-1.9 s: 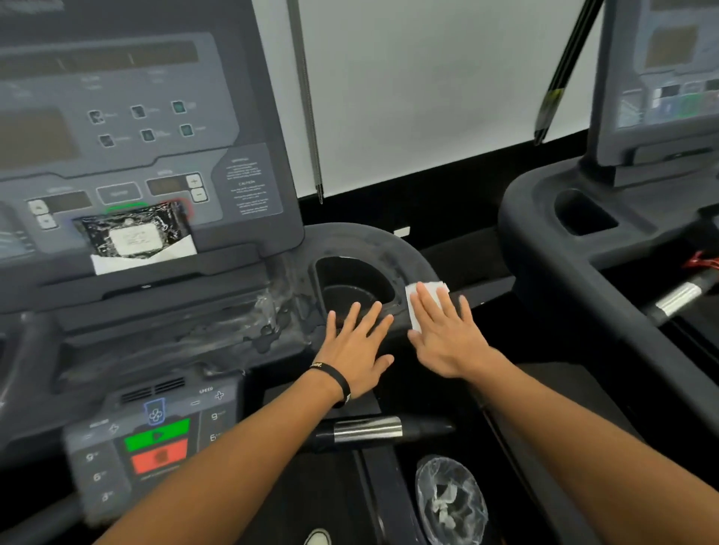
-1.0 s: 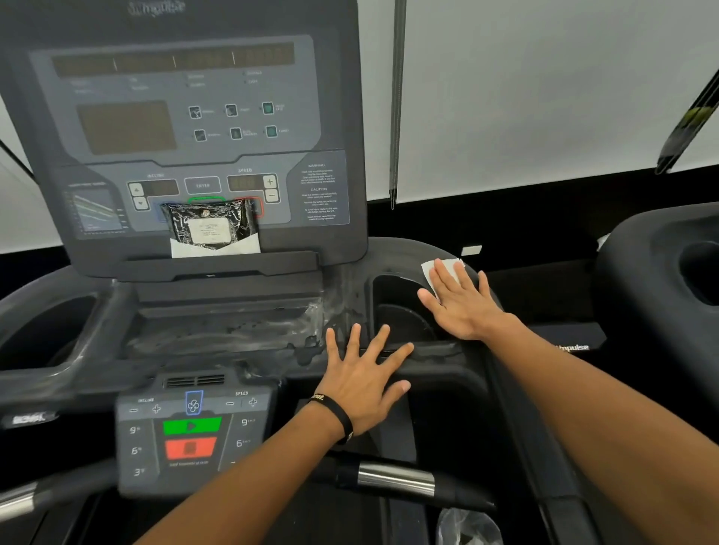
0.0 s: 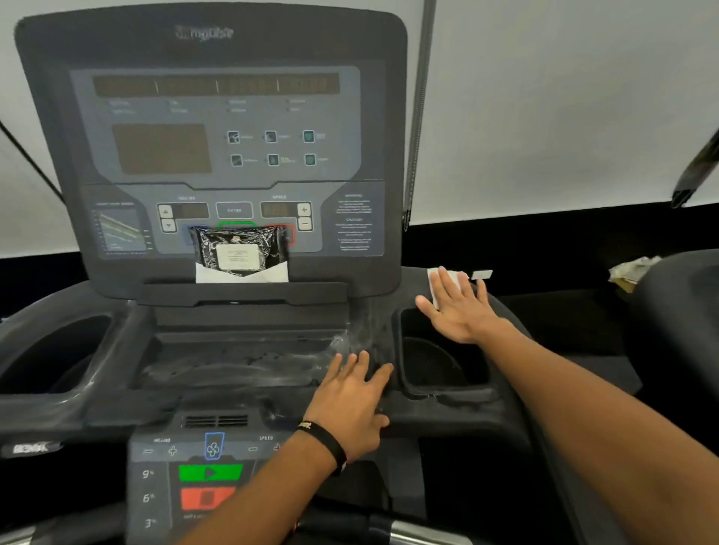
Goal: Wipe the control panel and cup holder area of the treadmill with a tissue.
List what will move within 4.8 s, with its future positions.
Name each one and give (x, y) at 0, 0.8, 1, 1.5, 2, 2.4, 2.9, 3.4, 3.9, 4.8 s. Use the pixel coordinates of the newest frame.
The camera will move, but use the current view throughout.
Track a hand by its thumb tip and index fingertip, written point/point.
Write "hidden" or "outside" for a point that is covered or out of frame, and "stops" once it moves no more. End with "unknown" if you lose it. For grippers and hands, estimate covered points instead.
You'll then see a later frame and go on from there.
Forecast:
white tissue: (445, 282) (386, 387) (382, 327) (435, 314) (491, 408) (387, 395) (487, 376) (406, 307) (417, 333) (482, 376)
left hand: (386, 410)/(389, 353) (372, 416)/(366, 365) (374, 420)/(362, 351) (376, 417)/(361, 355) (376, 418)/(363, 358) (373, 415)/(364, 355) (375, 416)/(365, 358) stops
right hand: (419, 299)/(435, 272) (361, 433)/(378, 374) (360, 361)/(377, 320) (441, 317)/(430, 300) (468, 451)/(484, 389) (361, 442)/(380, 379) (468, 401)/(486, 356) (420, 341)/(401, 302) (446, 362)/(431, 344) (464, 380)/(461, 387)

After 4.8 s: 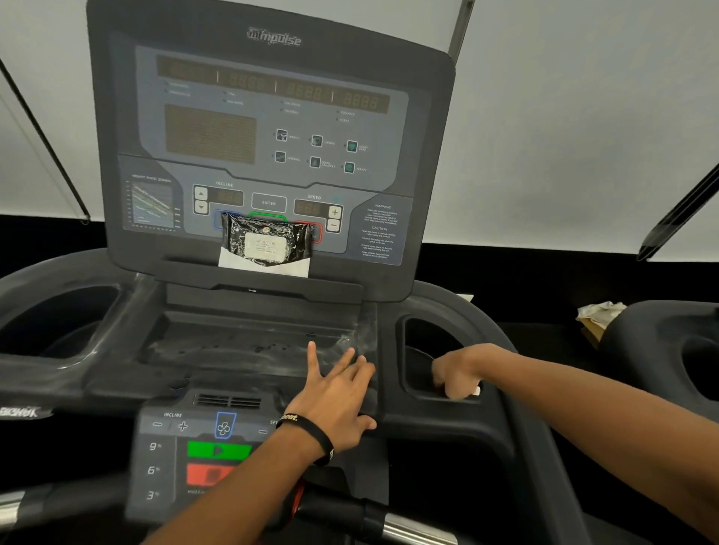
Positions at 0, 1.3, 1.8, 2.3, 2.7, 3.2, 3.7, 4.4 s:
white tissue: (475, 390) (394, 306) (490, 360) (445, 400) (391, 388) (349, 336) (343, 360) (376, 306)
left hand: (377, 414)/(370, 362) (378, 418)/(372, 366) (380, 415)/(374, 358) (336, 417)/(323, 356) (326, 414)/(309, 357) (269, 368)/(258, 347) (256, 368)/(250, 348) (201, 377)/(201, 350)
right hand: (459, 392)/(454, 399) (385, 326)/(385, 297) (496, 394)/(484, 375) (414, 464)/(426, 405) (358, 432)/(367, 380) (338, 362)/(353, 328) (319, 391)/(342, 355) (348, 315)/(373, 303)

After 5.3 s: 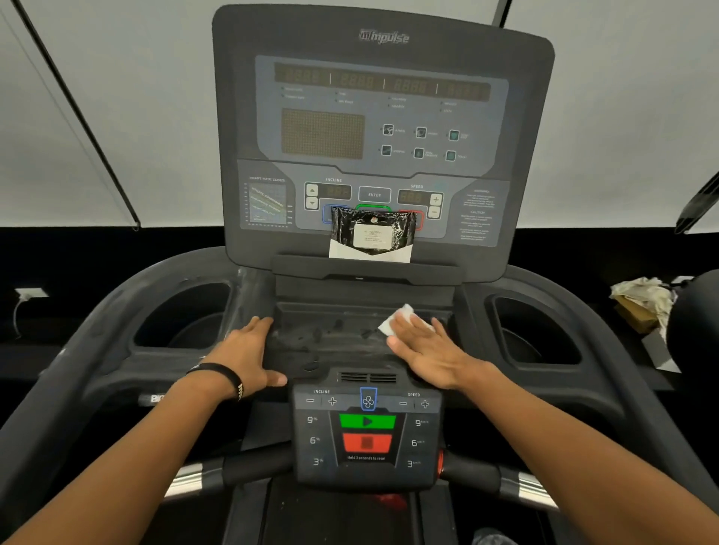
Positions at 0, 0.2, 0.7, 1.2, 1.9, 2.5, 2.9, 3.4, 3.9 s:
white tissue: (401, 323) (350, 319) (414, 324) (449, 345) (329, 344) (428, 359) (461, 382) (424, 371) (368, 355)
right hand: (387, 339)/(385, 319) (340, 336)/(335, 320) (423, 336)/(406, 319) (461, 360)/(440, 339) (361, 348)/(323, 346) (461, 397)/(426, 367) (483, 413)/(448, 389) (463, 419)/(414, 374) (374, 373)/(359, 352)

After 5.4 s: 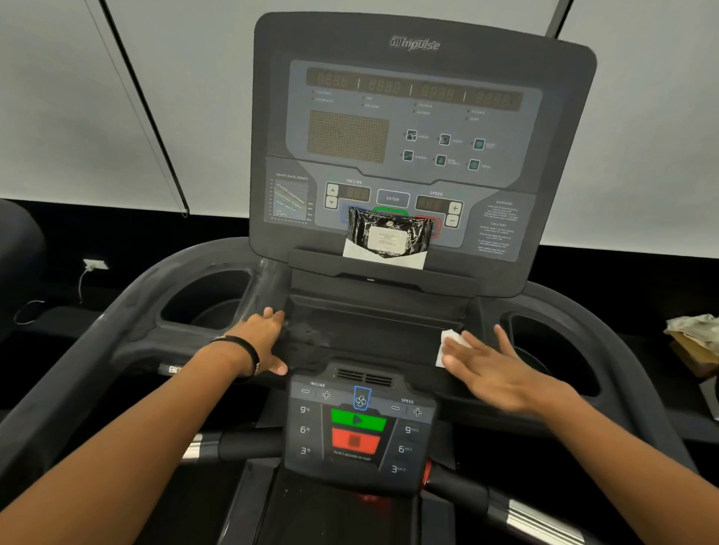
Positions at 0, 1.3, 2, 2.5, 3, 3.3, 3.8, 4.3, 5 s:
white tissue: (453, 347) (432, 371) (280, 334) (284, 319) (278, 331) (293, 302) (305, 341) (241, 344) (277, 293)
left hand: (286, 370)/(281, 309) (287, 370)/(280, 301) (267, 358)/(255, 307) (234, 348)/(232, 309) (223, 345)/(227, 313) (215, 344)/(217, 314) (217, 344)/(220, 317) (210, 348)/(214, 317) (210, 348)/(217, 318)
right hand: (454, 358)/(443, 338) (463, 397)/(431, 381) (304, 350)/(278, 340) (229, 343)/(279, 316) (227, 363)/(276, 328) (238, 322)/(289, 296) (263, 371)/(310, 349) (207, 387)/(238, 344) (236, 318)/(276, 291)

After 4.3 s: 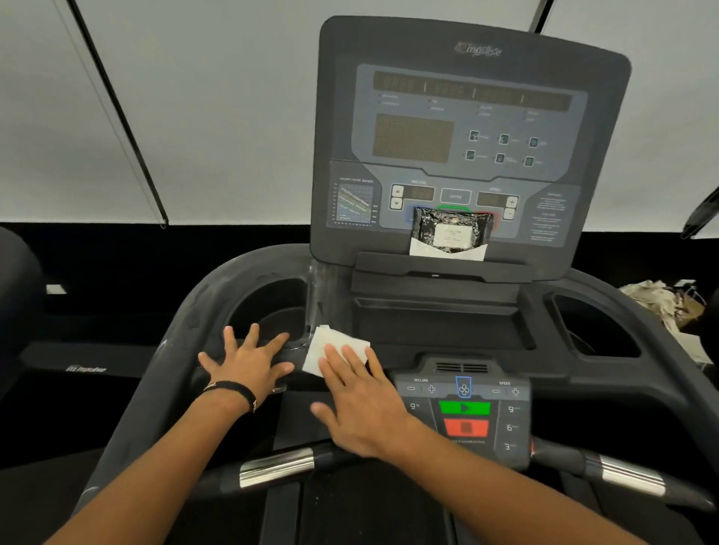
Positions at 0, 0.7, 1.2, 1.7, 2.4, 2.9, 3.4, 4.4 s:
white tissue: (334, 352) (347, 298) (400, 297) (507, 304) (358, 294) (316, 308) (314, 315) (255, 275)
left hand: (290, 360)/(283, 328) (290, 361)/(285, 330) (296, 359)/(295, 322) (371, 344)/(373, 317) (335, 357)/(319, 318) (275, 359)/(250, 317) (241, 362)/(215, 316) (243, 360)/(192, 303)
right hand: (313, 399)/(325, 352) (313, 327)/(341, 295) (408, 319)/(392, 304) (525, 322)/(495, 311) (348, 323)/(343, 298) (271, 331)/(312, 304) (270, 350)/(309, 317) (214, 306)/(246, 288)

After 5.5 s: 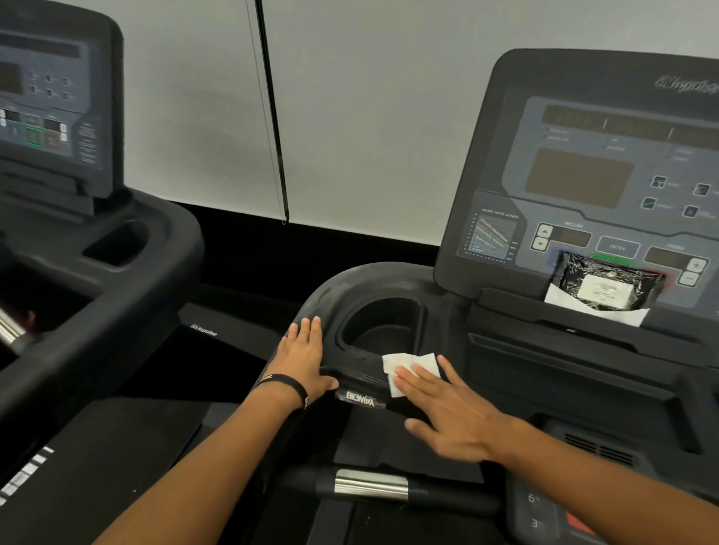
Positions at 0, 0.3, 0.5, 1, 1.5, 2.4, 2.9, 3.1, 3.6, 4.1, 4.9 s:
white tissue: (409, 371) (343, 340) (342, 341) (413, 369) (443, 310) (434, 306) (427, 300) (427, 322) (420, 301) (394, 263) (427, 272)
left hand: (338, 376)/(314, 311) (331, 370)/(313, 310) (325, 371)/(312, 310) (350, 378)/(318, 312) (366, 371)/(324, 314) (364, 372)/(326, 312) (363, 373)/(326, 311) (363, 373)/(328, 312) (357, 370)/(329, 325) stops
right hand: (401, 419)/(391, 371) (321, 387)/(325, 342) (324, 385)/(326, 341) (408, 400)/(400, 367) (417, 332)/(430, 313) (400, 324)/(422, 299) (404, 324)/(418, 299) (405, 349)/(418, 319) (406, 325)/(413, 294) (362, 270)/(383, 259) (405, 275)/(438, 270)

